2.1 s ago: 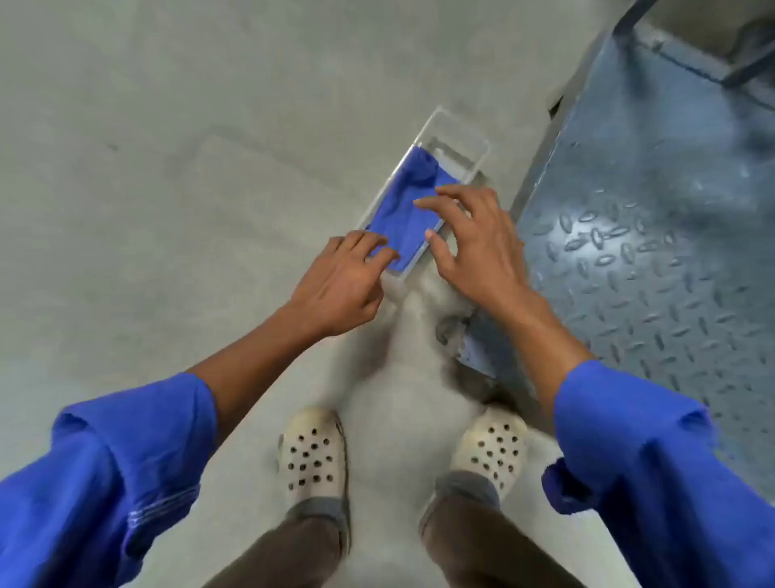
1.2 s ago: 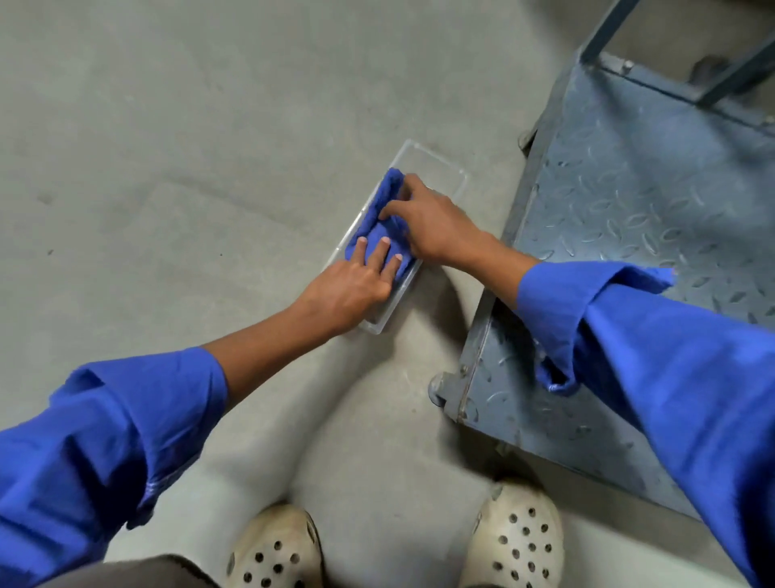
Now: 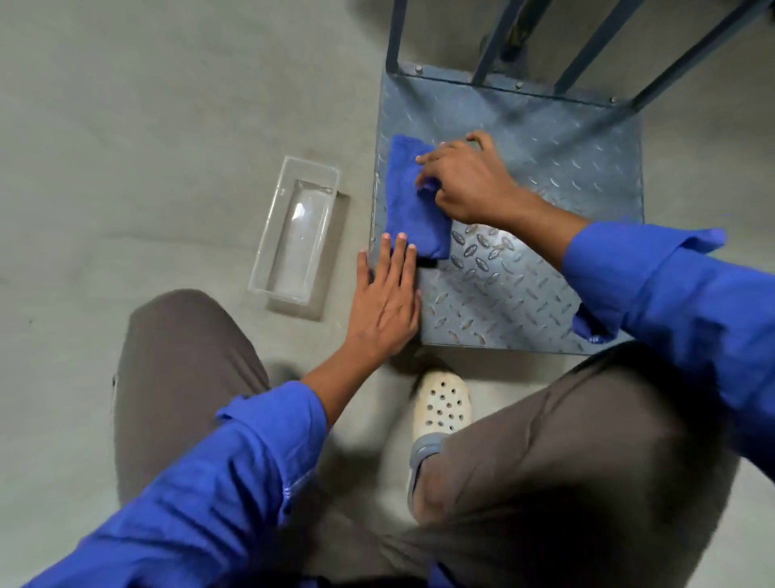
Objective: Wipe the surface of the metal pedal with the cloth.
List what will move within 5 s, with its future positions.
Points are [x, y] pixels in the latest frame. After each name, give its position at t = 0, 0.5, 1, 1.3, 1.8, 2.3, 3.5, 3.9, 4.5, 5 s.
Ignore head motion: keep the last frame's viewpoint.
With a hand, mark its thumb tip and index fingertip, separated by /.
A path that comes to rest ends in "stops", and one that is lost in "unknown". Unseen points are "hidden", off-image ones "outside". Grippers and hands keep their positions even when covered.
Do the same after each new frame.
blue cloth: [417, 198] [426, 185] [457, 187] [443, 140] [446, 135] [434, 125] [406, 138] [409, 132] [518, 180] [516, 171]
left hand: [413, 286]/[403, 242] [412, 291]/[387, 248] [421, 237]/[392, 196] [421, 240]/[392, 196] [423, 238]/[393, 195] [423, 240]/[393, 196] [422, 242]/[393, 196] [422, 239]/[393, 194] [431, 221]/[405, 173] [433, 176]/[412, 132]
right hand: [442, 182]/[419, 183] [401, 180]/[419, 153] [433, 181]/[452, 150] [419, 130]/[423, 98] [417, 126]/[416, 97] [407, 116]/[407, 89] [378, 134]/[378, 102] [384, 129]/[378, 99] [498, 162]/[516, 137] [495, 152]/[514, 127]

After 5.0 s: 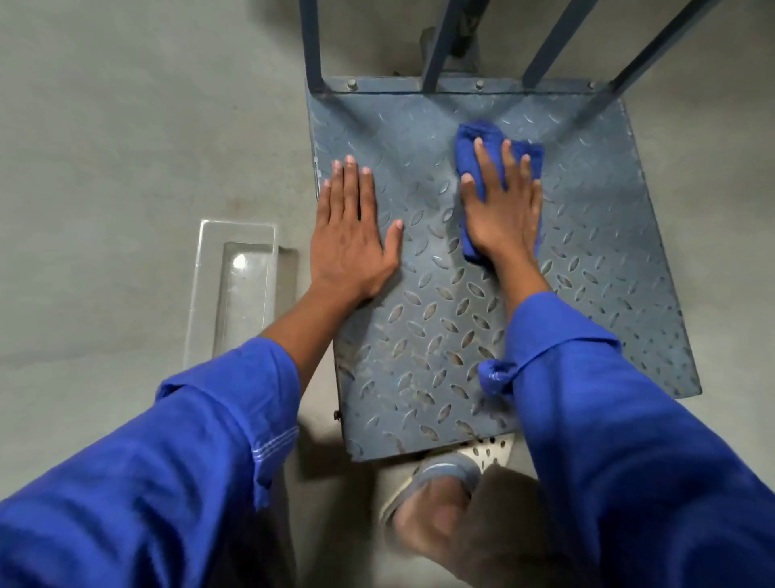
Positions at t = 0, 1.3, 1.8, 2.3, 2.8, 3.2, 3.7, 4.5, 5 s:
blue cloth: [498, 190] [560, 173] [552, 157] [531, 172] [590, 151] [608, 144] [556, 183] [577, 184] [480, 195]
left hand: [396, 215]/[358, 163] [453, 168]/[428, 121] [454, 169]/[429, 123] [467, 178]/[440, 134] [474, 178]/[444, 133] [477, 178]/[448, 133] [485, 192]/[471, 149] [497, 201]/[482, 156] [425, 266]/[377, 222]
right hand: [468, 171]/[485, 135] [537, 153]/[548, 123] [525, 139]/[526, 109] [508, 167]/[501, 133] [566, 134]/[573, 104] [591, 124]/[606, 101] [538, 170]/[541, 135] [554, 164]/[563, 133] [450, 184]/[453, 147]

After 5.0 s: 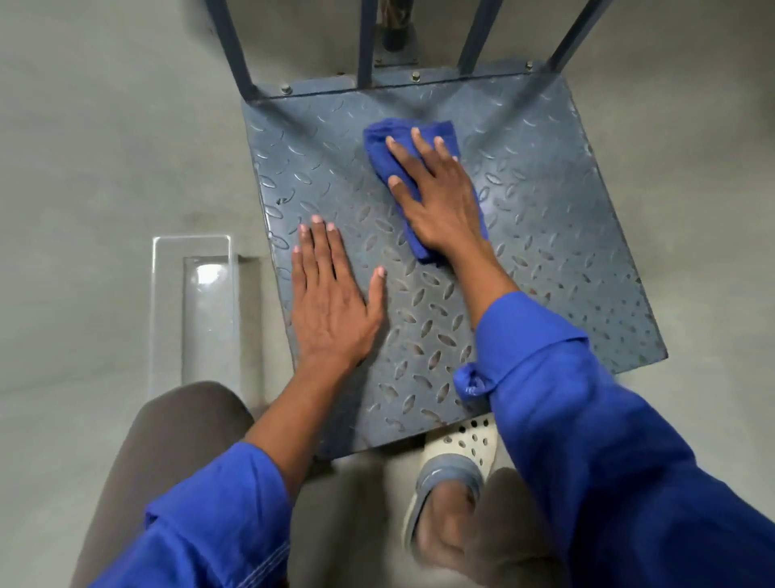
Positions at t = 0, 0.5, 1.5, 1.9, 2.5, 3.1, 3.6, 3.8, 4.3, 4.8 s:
blue cloth: [424, 186] [340, 204] [424, 207] [426, 221] [454, 189] [442, 171] [382, 152] [304, 185] [380, 147] [400, 144]
left hand: [374, 262]/[322, 223] [362, 314]/[308, 271] [366, 308]/[315, 261] [370, 291]/[322, 245] [389, 245]/[356, 196] [391, 243]/[358, 199] [388, 301]/[335, 252] [389, 301]/[334, 254] [390, 301]/[336, 252] [392, 299]/[338, 249]
right hand: [391, 177]/[392, 140] [309, 211]/[294, 174] [392, 198]/[392, 162] [392, 218]/[389, 181] [417, 182]/[415, 146] [409, 171]/[400, 137] [346, 151]/[335, 120] [273, 208]/[239, 185] [353, 143]/[341, 112] [367, 140]/[361, 105]

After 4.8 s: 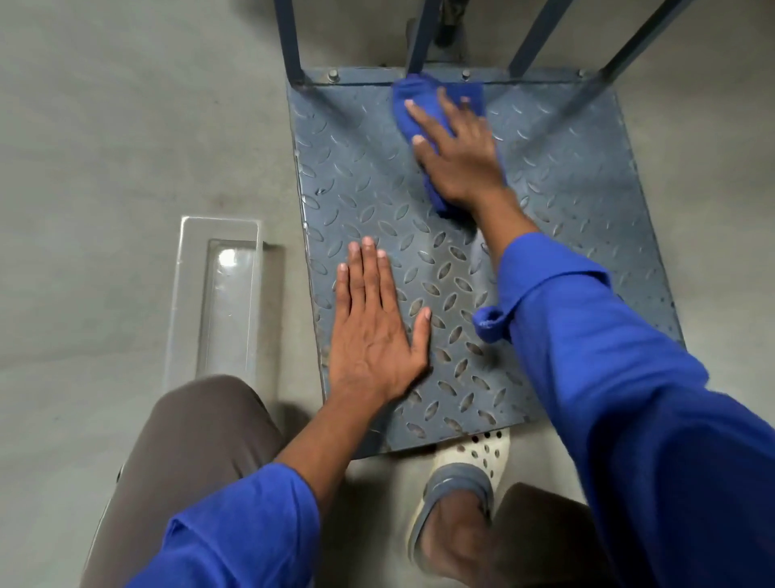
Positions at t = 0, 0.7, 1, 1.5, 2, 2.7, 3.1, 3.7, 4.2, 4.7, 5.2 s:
blue cloth: [446, 143] [525, 205] [534, 183] [560, 184] [617, 229] [565, 272] [544, 295] [533, 344] [534, 319] [562, 298] [620, 279]
left hand: [426, 301]/[375, 245] [458, 245]/[427, 188] [468, 236]/[442, 179] [472, 233]/[444, 177] [479, 267]/[447, 208] [472, 268]/[449, 210] [445, 310]/[412, 250] [425, 336]/[392, 277] [411, 355]/[372, 299] [411, 357]/[370, 299] [445, 325]/[426, 266]
right hand: [413, 136]/[410, 99] [496, 193]/[501, 157] [507, 168]/[515, 133] [535, 175]/[539, 139] [594, 209]/[611, 178] [538, 252]/[550, 215] [514, 280]/[528, 239] [504, 329]/[519, 290] [508, 306]/[522, 266] [535, 282]/[551, 245] [598, 257]/[621, 230]

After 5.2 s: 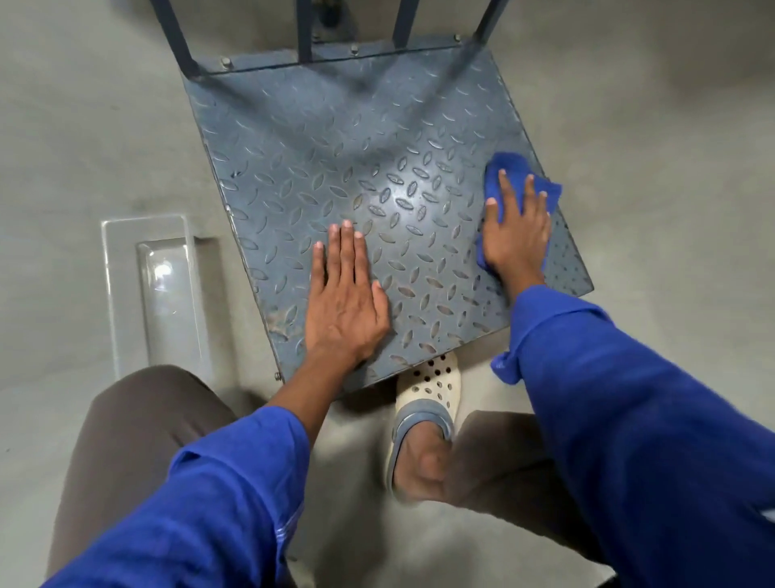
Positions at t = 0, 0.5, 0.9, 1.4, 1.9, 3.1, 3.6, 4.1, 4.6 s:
blue cloth: [517, 211] [539, 206] [402, 209] [376, 232] [331, 270] [376, 298] [352, 276] [326, 265] [327, 251]
left hand: [375, 276]/[348, 227] [376, 275]/[349, 227] [367, 283]/[339, 239] [345, 311]/[307, 268] [333, 348]/[297, 309] [282, 297]/[292, 252] [272, 227]/[303, 200] [270, 197]/[301, 173] [273, 193]/[299, 161]
right hand: [495, 195]/[511, 169] [529, 190]/[549, 170] [371, 205]/[370, 167] [344, 233]/[339, 194] [308, 285]/[283, 253] [342, 294]/[343, 252] [314, 268]/[323, 226] [288, 260]/[291, 219] [290, 247]/[296, 205]

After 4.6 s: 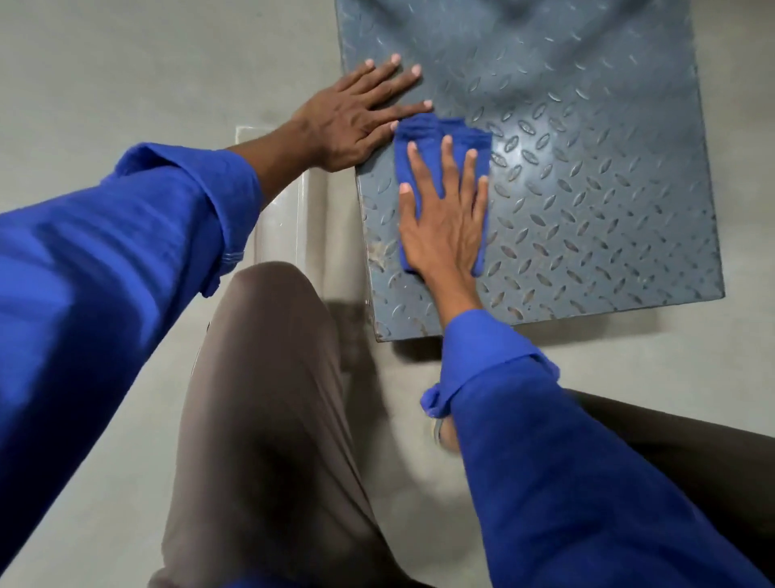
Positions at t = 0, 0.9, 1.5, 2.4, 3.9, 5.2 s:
blue cloth: [442, 193] [465, 247] [493, 282] [546, 255] [552, 186] [613, 143]
left hand: [405, 122]/[435, 92] [406, 185]/[434, 145] [441, 218]/[433, 164] [472, 223]/[462, 172] [495, 197]/[481, 139] [519, 141]/[507, 89]
right hand: [408, 181]/[422, 139] [437, 228]/[470, 196] [459, 270]/[483, 235] [510, 246]/[531, 207] [528, 180]/[539, 137] [586, 125]/[610, 87]

